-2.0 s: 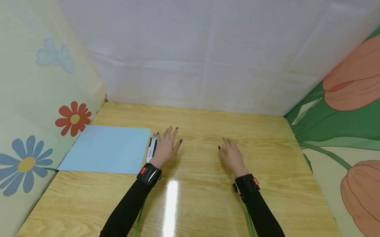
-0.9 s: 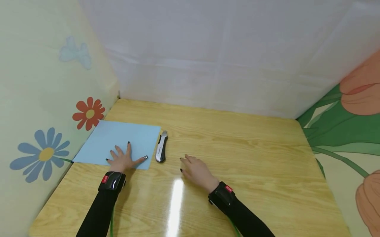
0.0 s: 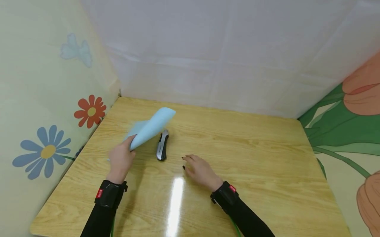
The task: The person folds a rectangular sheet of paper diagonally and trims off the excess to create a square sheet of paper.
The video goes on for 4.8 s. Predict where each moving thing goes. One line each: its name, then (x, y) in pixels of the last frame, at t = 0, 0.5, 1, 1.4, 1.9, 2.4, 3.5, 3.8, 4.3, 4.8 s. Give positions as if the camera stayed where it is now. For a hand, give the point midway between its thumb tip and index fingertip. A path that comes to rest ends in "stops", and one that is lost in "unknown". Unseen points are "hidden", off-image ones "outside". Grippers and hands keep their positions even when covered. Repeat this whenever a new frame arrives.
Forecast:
light blue sheet of paper: (145, 132) (189, 139) (187, 152) (196, 156) (207, 160) (211, 166) (210, 172) (207, 171) (204, 168) (203, 168)
left hand: (127, 143) (167, 150) (193, 167) (204, 177) (189, 166) (187, 172) unknown
right hand: (178, 164) (197, 154) (214, 159) (220, 171) (238, 179) (243, 187) (239, 182) (228, 170) (207, 151) (200, 151)

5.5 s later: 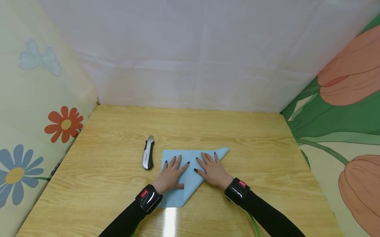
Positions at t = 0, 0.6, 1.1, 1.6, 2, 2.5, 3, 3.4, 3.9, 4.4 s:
right hand: (192, 166) (192, 166) (192, 165) (192, 165) (204, 166) (205, 166) (206, 166) (211, 165) stops

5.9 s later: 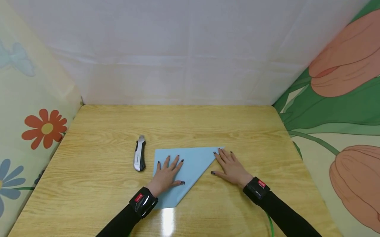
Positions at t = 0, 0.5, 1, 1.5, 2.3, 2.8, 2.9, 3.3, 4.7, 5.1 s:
right hand: (210, 163) (194, 171) (213, 159) (213, 159) (204, 162) (202, 163) (205, 162) (209, 163) (200, 176) (195, 181)

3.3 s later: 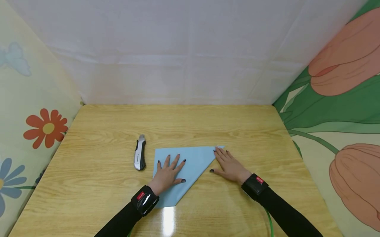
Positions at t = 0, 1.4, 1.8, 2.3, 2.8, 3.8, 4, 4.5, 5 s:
right hand: (209, 162) (200, 175) (195, 180) (193, 184) (192, 187) (183, 203) (180, 209) (175, 217) (179, 210)

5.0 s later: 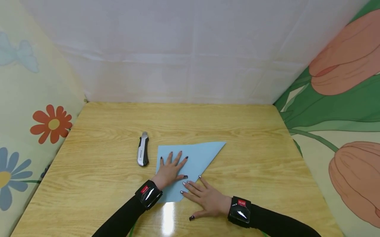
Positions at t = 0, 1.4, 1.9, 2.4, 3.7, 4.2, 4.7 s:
left hand: (180, 169) (181, 170) (181, 172) (158, 151) unknown
right hand: (181, 206) (205, 150) (209, 155) (213, 152) (204, 151) stops

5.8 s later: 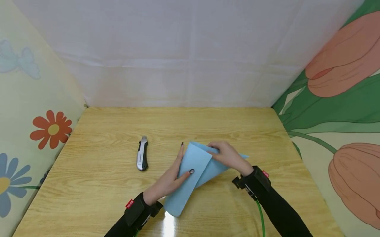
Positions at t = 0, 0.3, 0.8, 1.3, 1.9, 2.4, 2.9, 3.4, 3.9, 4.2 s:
left hand: (182, 158) (184, 163) (183, 166) (185, 166) (186, 166) (185, 168) (182, 160) (178, 157) stops
right hand: (201, 153) (198, 154) (202, 154) (201, 155) (201, 156) (200, 157) (201, 159) (200, 161) (202, 160) (202, 159)

